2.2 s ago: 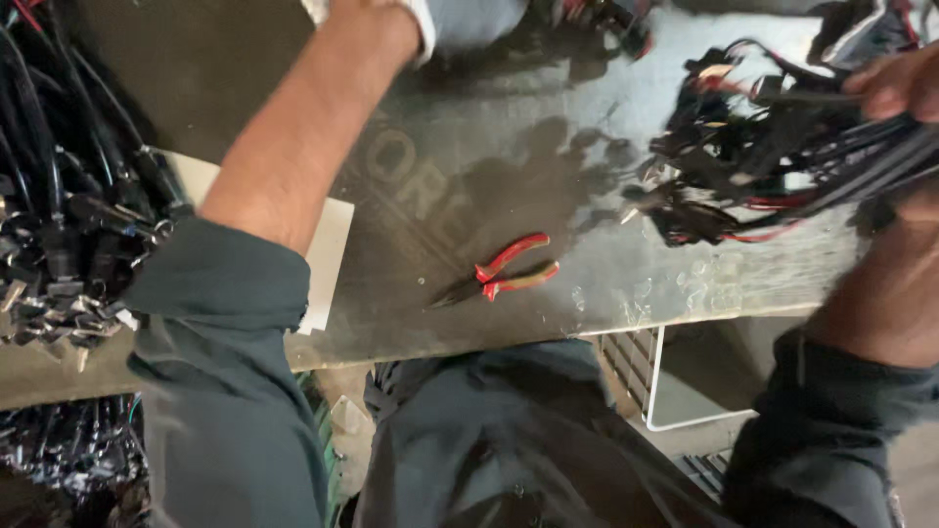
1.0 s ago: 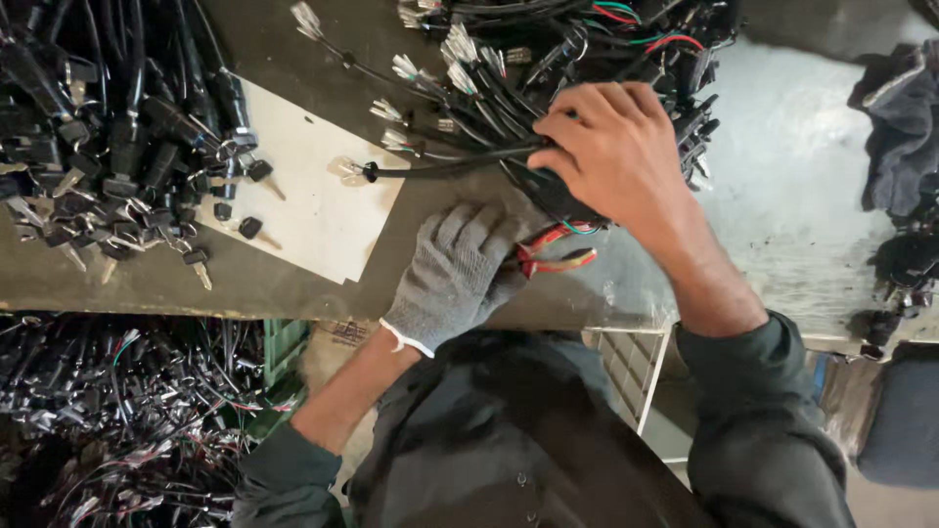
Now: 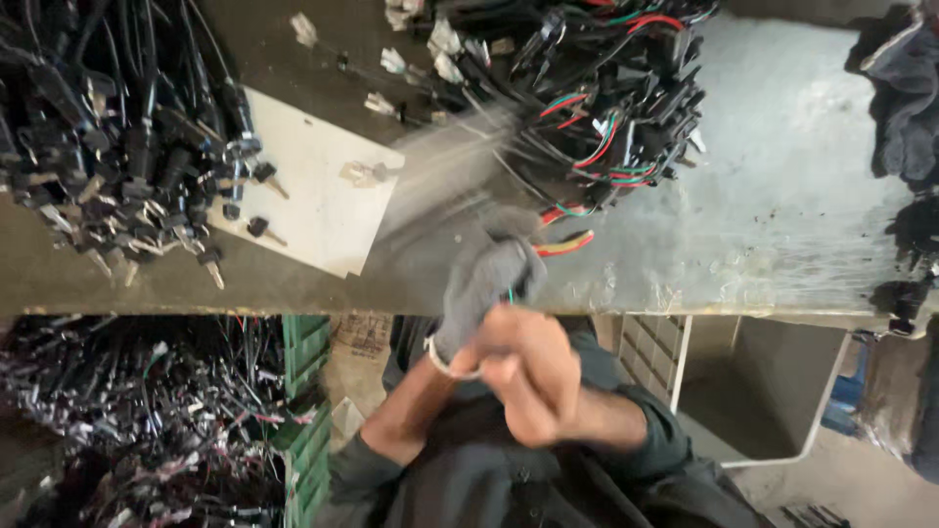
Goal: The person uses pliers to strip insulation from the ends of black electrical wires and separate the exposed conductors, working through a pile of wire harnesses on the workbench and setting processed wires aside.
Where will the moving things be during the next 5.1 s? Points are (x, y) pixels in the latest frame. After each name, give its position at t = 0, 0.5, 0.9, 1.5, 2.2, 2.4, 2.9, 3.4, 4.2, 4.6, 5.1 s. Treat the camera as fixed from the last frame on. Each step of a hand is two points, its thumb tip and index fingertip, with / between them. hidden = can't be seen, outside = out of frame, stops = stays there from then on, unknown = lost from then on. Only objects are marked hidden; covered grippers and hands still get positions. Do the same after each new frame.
red and yellow needle-nose pliers: (552, 238) (552, 238) (552, 238) (552, 238) (552, 238) (552, 238) (552, 238) (552, 238) (552, 238) (552, 238) (518, 248)
black key-switch wire harness: (499, 308) (446, 293) (625, 373) (537, 289) (377, 283) (364, 260) (368, 246) (380, 227) (394, 221) (387, 253) (408, 176)
left hand: (522, 293)/(536, 262) (430, 294)/(461, 290) (619, 437)/(592, 366) (509, 309)/(535, 323) (479, 295)/(457, 267) (496, 294)/(470, 265) (494, 290)/(479, 261) (482, 278)/(470, 238) (495, 311)/(499, 268) (491, 310)/(496, 297) (437, 280)/(454, 252)
right hand: (518, 353)/(494, 341) (477, 336)/(481, 319) (867, 290)/(753, 386) (702, 148)/(643, 170) (496, 297)/(494, 253) (504, 291)/(495, 258) (504, 294)/(500, 260) (491, 288)/(494, 254) (497, 302)/(478, 289) (502, 325)/(471, 278) (498, 314)/(515, 246)

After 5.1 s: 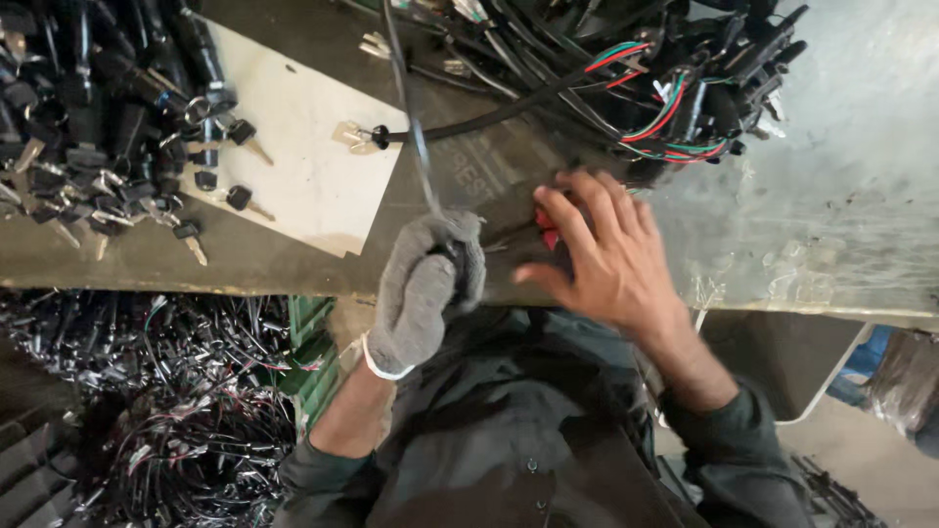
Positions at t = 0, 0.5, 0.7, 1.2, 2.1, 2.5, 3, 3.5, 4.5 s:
red and yellow needle-nose pliers: (544, 227) (542, 266) (511, 270) (518, 266) (520, 280) (537, 287) (508, 225) (521, 215) (521, 215)
black key-switch wire harness: (417, 139) (576, 193) (575, 184) (541, 154) (561, 157) (601, 223) (200, 152) (111, 98) (111, 98)
black key-switch wire harness: (525, 103) (525, 103) (525, 103) (525, 103) (525, 103) (525, 103) (525, 103) (501, 156) (446, 279)
left hand: (448, 264)/(469, 230) (466, 295)/(486, 247) (457, 300)/(465, 241) (490, 318)/(453, 239) (495, 309)/(468, 236) (501, 340)/(511, 263) (285, 218)/(190, 159) (489, 218)/(452, 155) (440, 320)/(475, 288)
right hand: (514, 294)/(539, 220) (533, 270)/(517, 228) (502, 262)/(511, 239) (516, 273)/(508, 239) (500, 289)/(519, 260) (472, 270)/(512, 257) (478, 244)/(507, 178) unknown

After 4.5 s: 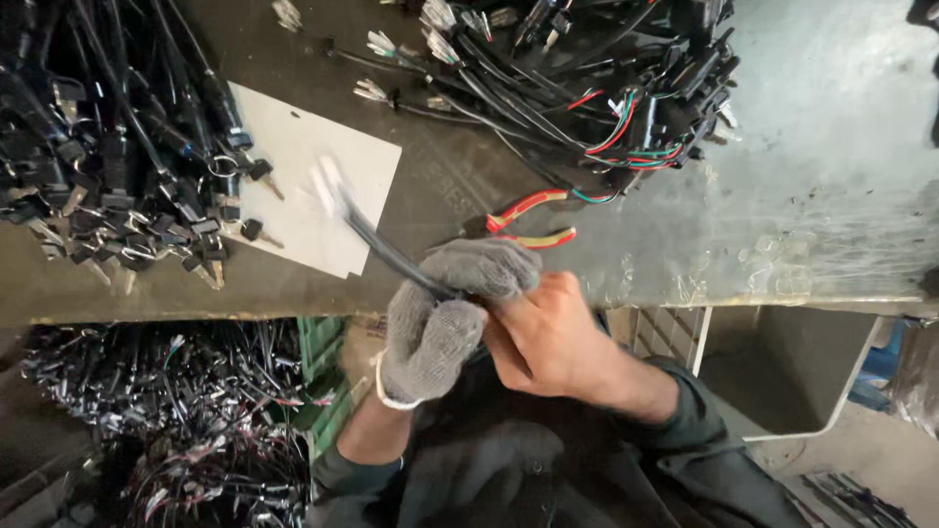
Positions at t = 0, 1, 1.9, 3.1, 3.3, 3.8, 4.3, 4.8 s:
red and yellow needle-nose pliers: (508, 229) (508, 229) (508, 229) (508, 229) (509, 243) (512, 275) (513, 273) (530, 284)
black key-switch wire harness: (433, 285) (378, 221) (353, 229) (366, 148) (434, 149) (576, 206) (504, 165) (544, 161)
left hand: (428, 320)/(460, 292) (456, 281)/(464, 256) (485, 287)/(462, 235) (436, 262)/(446, 224) (442, 269)/(453, 244) (469, 313)/(471, 260) (496, 328)/(452, 255) (483, 302)/(455, 263)
right hand: (486, 319)/(487, 292) (500, 269)/(463, 268) (519, 277)/(507, 256) (484, 319)/(500, 231) (507, 270)/(525, 219) (492, 285)/(512, 260) (507, 292)/(518, 258) (528, 293)/(543, 271)

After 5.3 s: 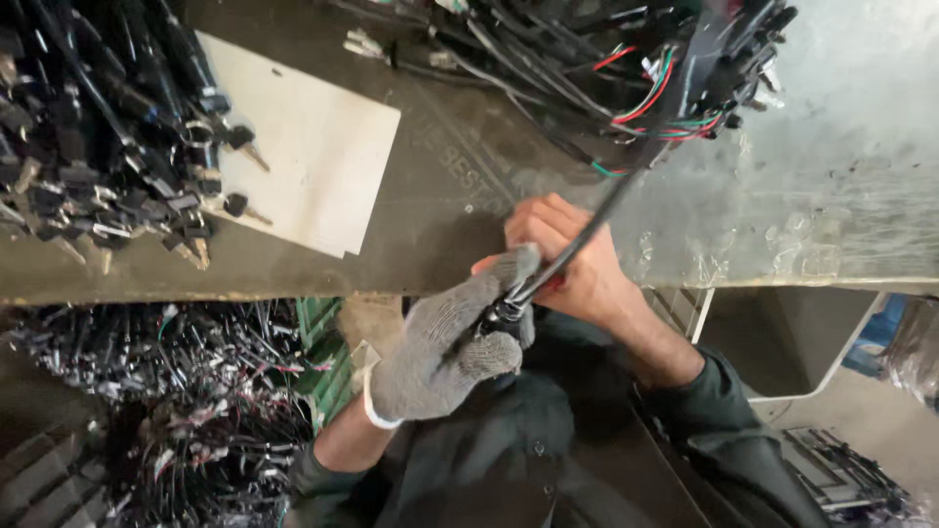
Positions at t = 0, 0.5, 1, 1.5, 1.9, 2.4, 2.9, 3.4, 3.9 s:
red and yellow needle-nose pliers: (549, 276) (509, 221) (537, 209) stops
black key-switch wire harness: (616, 194) (493, 108) (118, 82) hidden hidden hidden hidden hidden hidden
black key-switch wire harness: hidden hidden (616, 25) (588, 143) (495, 368) (437, 262) (670, 293) (364, 269) (366, 262)
left hand: (514, 343)/(505, 255) (454, 262)/(399, 191) (446, 222)/(388, 157) (565, 251)/(569, 202) (528, 259)/(552, 246) (436, 305)/(456, 291) (587, 322)/(577, 299) (497, 250)/(479, 224) (517, 281)/(496, 236)
right hand: (509, 280)/(531, 251) (493, 247)/(522, 196) (674, 57)/(675, 63) (611, 184)/(582, 190) (502, 366)/(493, 357) (519, 295)/(536, 250) outside/(833, 272) (525, 252)/(511, 222) (517, 282)/(520, 230)

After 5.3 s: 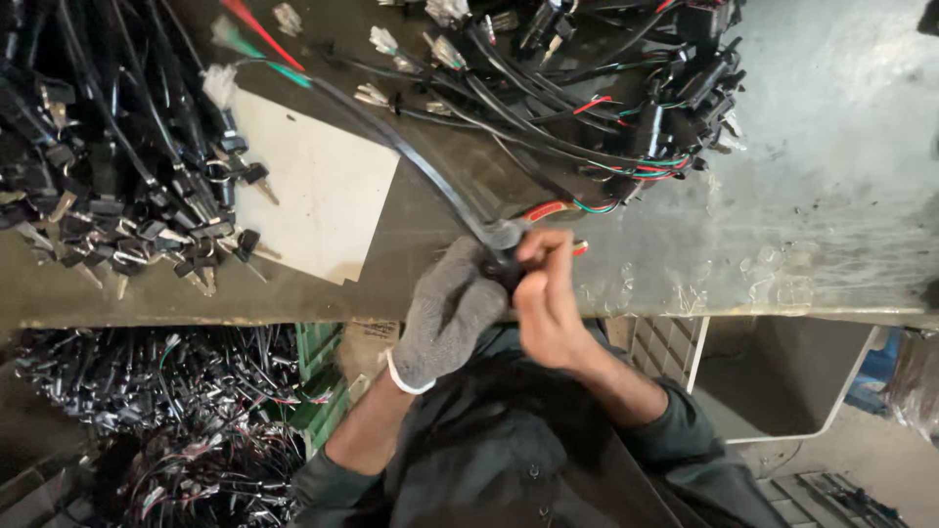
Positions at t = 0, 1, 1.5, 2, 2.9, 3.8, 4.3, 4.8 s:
red and yellow needle-nose pliers: (540, 223) (518, 299) (513, 296) (530, 292) (506, 266) (522, 239) stops
black key-switch wire harness: (411, 154) (546, 188) (502, 188) (577, 177) (533, 175) hidden hidden hidden
black key-switch wire harness: hidden hidden hidden hidden hidden (605, 218) (460, 393) (418, 286)
left hand: (487, 288)/(494, 241) (465, 328)/(462, 271) (496, 335)/(453, 262) (478, 306)/(455, 268) (464, 306)/(422, 239) (562, 289)/(532, 214) (502, 288)/(530, 290) (453, 326)/(479, 305)
right hand: (518, 290)/(521, 248) (479, 290)/(506, 263) (509, 301)/(501, 267) (527, 296)/(539, 276) (492, 285)/(503, 242) (654, 181)/(651, 175) (497, 385)/(482, 369) (520, 330)/(536, 302)

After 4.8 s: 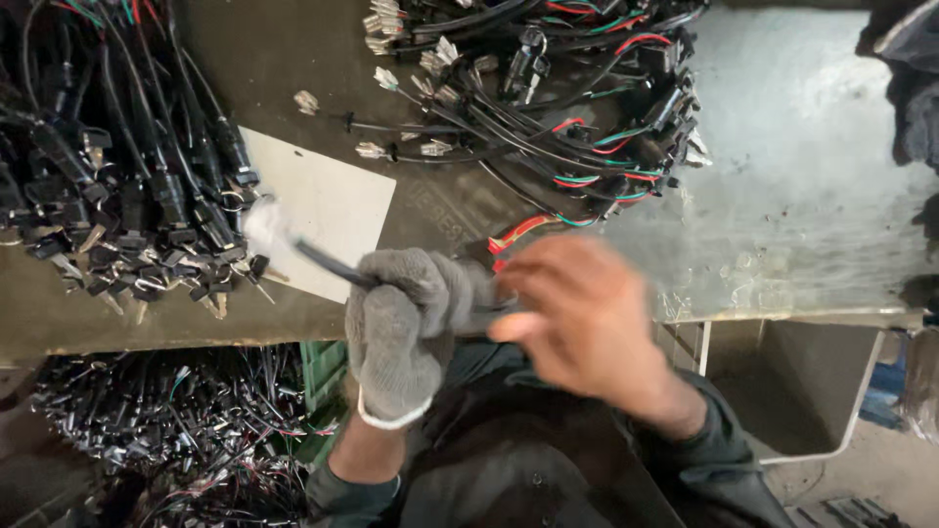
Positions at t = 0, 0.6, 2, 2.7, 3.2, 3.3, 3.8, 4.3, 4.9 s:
red and yellow needle-nose pliers: (509, 246) (509, 246) (509, 246) (509, 246) (509, 246) (509, 246) (502, 240) (498, 284) (502, 284)
black key-switch wire harness: (411, 296) (596, 316) (400, 220) (395, 257) (430, 194) (428, 182) (442, 178) (547, 210) (496, 203)
left hand: (442, 330)/(466, 311) (522, 342)/(528, 315) (481, 304)/(459, 251) (495, 350)/(504, 312) (495, 305)/(500, 265) (476, 296)/(482, 248) (447, 298)/(457, 272) (454, 316)/(463, 268) (496, 341)/(452, 269)
right hand: (506, 335)/(521, 310) (780, 261)/(713, 230) (511, 305)/(505, 274) (501, 340)/(482, 327) (510, 301)/(520, 260) (501, 310)/(517, 257) (502, 275)/(524, 233) (486, 298)/(504, 269) (507, 304)/(509, 272)

